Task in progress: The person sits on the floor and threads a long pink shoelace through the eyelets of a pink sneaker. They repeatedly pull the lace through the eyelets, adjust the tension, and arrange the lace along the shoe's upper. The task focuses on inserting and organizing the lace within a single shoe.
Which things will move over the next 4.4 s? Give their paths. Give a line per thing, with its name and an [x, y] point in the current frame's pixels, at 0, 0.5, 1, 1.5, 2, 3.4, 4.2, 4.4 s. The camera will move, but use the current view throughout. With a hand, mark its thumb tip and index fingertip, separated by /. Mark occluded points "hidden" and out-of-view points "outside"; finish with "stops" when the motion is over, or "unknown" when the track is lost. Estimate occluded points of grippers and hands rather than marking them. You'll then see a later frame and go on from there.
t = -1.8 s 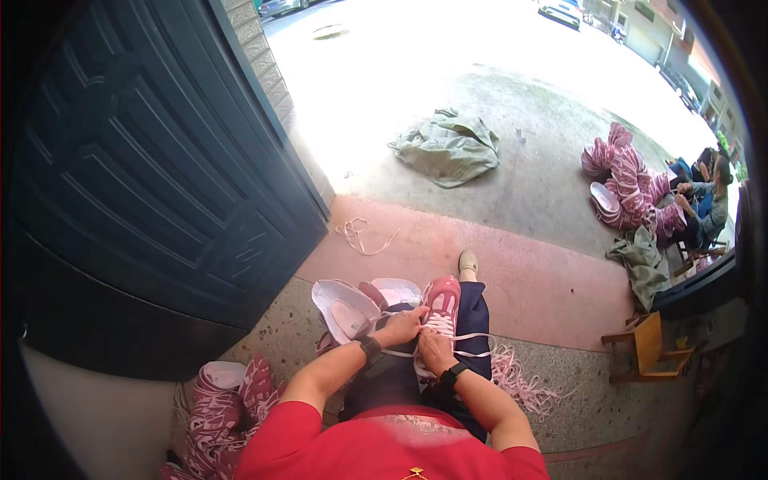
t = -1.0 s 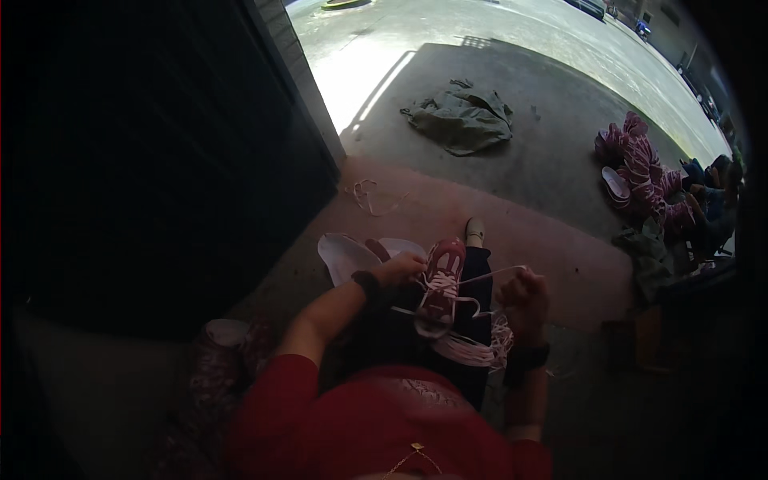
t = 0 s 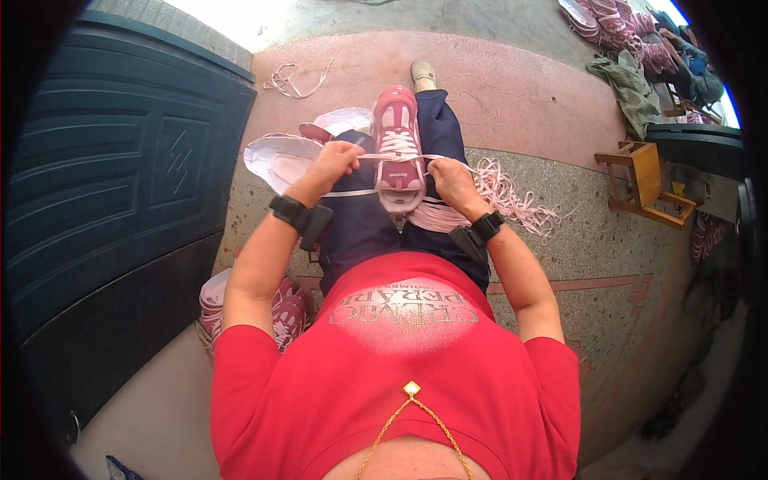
pink sneaker upper: [398, 150] [397, 151] [398, 148] [400, 147] [400, 148] [400, 151] [400, 172] [405, 152]
pink shoelace: [398, 150] [398, 149] [399, 147] [401, 148] [405, 145] [414, 147] [426, 161] [441, 153]
left hand: [360, 151]/[363, 155] [365, 165]/[361, 168] [379, 164]/[368, 163] [390, 161]/[384, 157] [396, 147]/[386, 145] [391, 147]/[387, 143] [409, 169]/[418, 165] [406, 175]/[421, 168]
right hand: [432, 169]/[433, 173] [422, 167]/[422, 162] [419, 167]/[428, 164] [426, 164]/[426, 159] [421, 171]/[417, 165] [569, 111]/[567, 133] [440, 61]/[453, 87] [476, 52]/[497, 80]

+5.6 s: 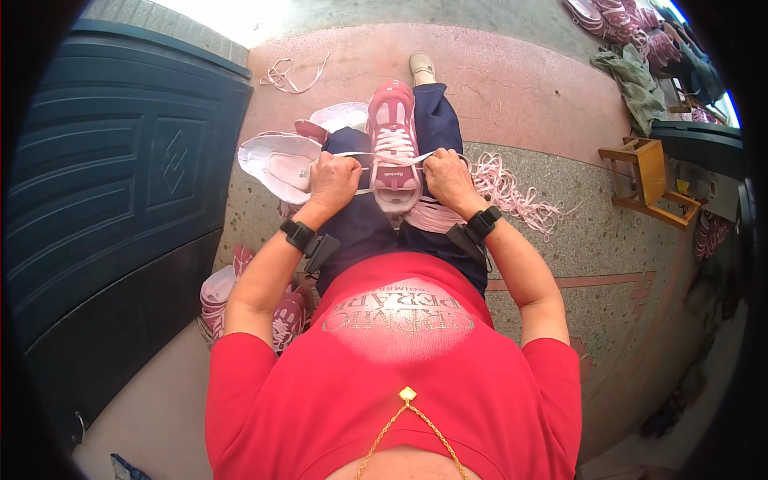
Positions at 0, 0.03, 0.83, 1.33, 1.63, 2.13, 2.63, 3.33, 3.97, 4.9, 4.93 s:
pink sneaker upper: [280, 166] [280, 166] [280, 166] [280, 166] [280, 166] [280, 166] [280, 166] [280, 173] [348, 140] [400, 166] [399, 165]
left hand: [359, 170]/[356, 171] [360, 171]/[357, 171] [376, 169]/[369, 170] [373, 163]/[367, 167] [371, 168]/[364, 173] [381, 175]/[372, 175] [388, 165]/[385, 165] [240, 171]/[227, 161] [298, 154]/[294, 133] [388, 224]/[396, 201] [388, 225]/[397, 202]
right hand: [429, 169]/[429, 169] [428, 170]/[428, 169] [422, 173]/[422, 169] [423, 171]/[424, 170] [422, 171]/[423, 171] [418, 172]/[421, 167] [420, 165]/[418, 161] [431, 124]/[434, 116] [353, 162]/[355, 169] [446, 201]/[446, 193] [444, 200]/[445, 194]

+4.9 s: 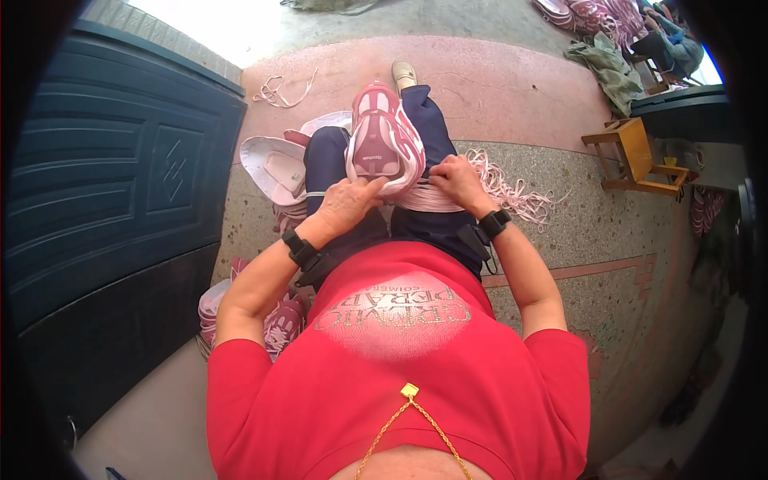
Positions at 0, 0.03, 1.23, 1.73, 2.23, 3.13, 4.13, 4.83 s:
pink sneaker upper: [384, 142] [383, 142] [379, 134] [376, 119] [378, 118] [379, 127] stops
pink shoelace: hidden hidden [389, 148] [391, 139] [398, 121] [390, 136] [368, 107] [375, 112]
left hand: [378, 203]/[384, 180] [378, 204]/[385, 181] [375, 191]/[379, 174] [390, 143]/[389, 156] [401, 142]/[401, 149] [366, 126]/[373, 114] [90, 240]/[92, 232] [234, 119]/[231, 112]
right hand: [433, 181]/[432, 174] [431, 181]/[432, 175] [403, 160]/[410, 159] [397, 141]/[389, 154] [397, 104]/[388, 107] [383, 127]/[383, 133] [617, 120]/[608, 115] [618, 84]/[613, 80]

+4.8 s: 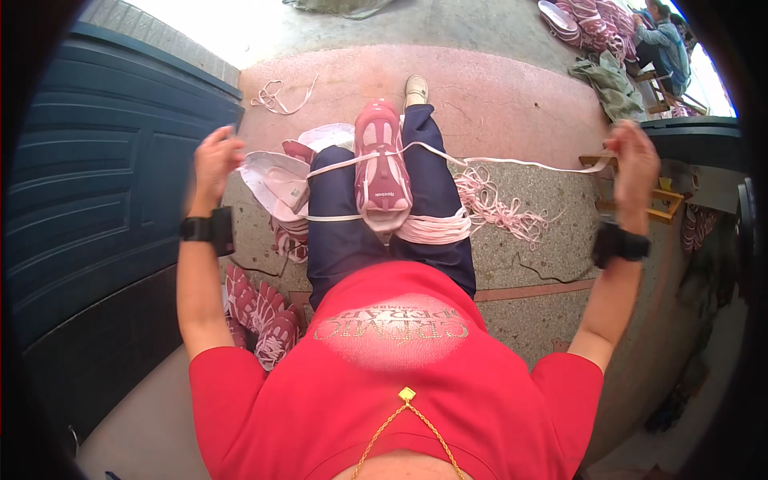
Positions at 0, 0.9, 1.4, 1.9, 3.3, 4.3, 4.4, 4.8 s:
pink shoelace: [386, 152] [393, 145] [393, 147] [398, 144] [372, 141] [376, 148] stops
left hand: [237, 137]/[233, 128] [390, 145]/[393, 151] [381, 135]/[381, 132] [393, 157]/[386, 156] [363, 152]/[361, 156] [369, 161]/[364, 157] [365, 161]/[364, 157] [367, 168]/[372, 157]
right hand: [634, 140]/[628, 134] [403, 150]/[404, 151] [401, 148]/[402, 147] [406, 162]/[401, 157] [380, 141]/[392, 143] [374, 156]/[384, 160] [372, 156]/[384, 159] [379, 171]/[387, 172]

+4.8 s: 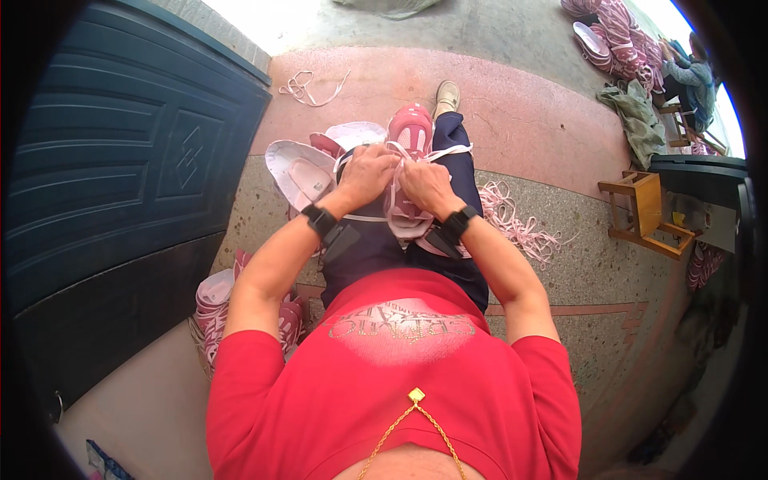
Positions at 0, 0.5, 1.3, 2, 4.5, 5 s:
pink sneaker upper: [409, 167] [415, 138] [415, 138] [406, 172] stops
pink shoelace: [407, 156] [456, 170] [418, 148] [441, 163] [425, 153] [406, 165]
left hand: [394, 173]/[399, 162] [456, 175]/[458, 172] [414, 162]/[415, 164] [398, 147]/[398, 142] [324, 66]/[327, 83] [205, 133]/[205, 139]
right hand: [404, 177]/[412, 178] [462, 147]/[449, 156] [422, 151]/[408, 152] [622, 130]/[605, 111] unknown

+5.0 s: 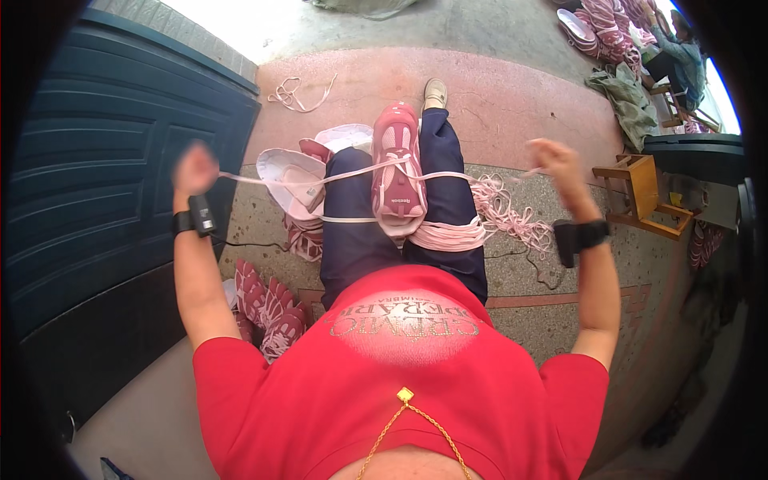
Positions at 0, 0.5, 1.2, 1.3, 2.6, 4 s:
pink shoelace: [397, 163] [400, 162] [400, 160] [399, 159] [401, 161] [425, 168]
left hand: [197, 143]/[197, 149] [384, 181]/[383, 171] [378, 176]/[384, 178] [377, 175]/[381, 177] [385, 170]/[384, 163] [368, 144]/[367, 134]
right hand: [543, 153]/[537, 149] [424, 163]/[424, 159] [413, 172]/[419, 165] [413, 172]/[419, 164] [418, 167]/[428, 169] [696, 113]/[688, 117]

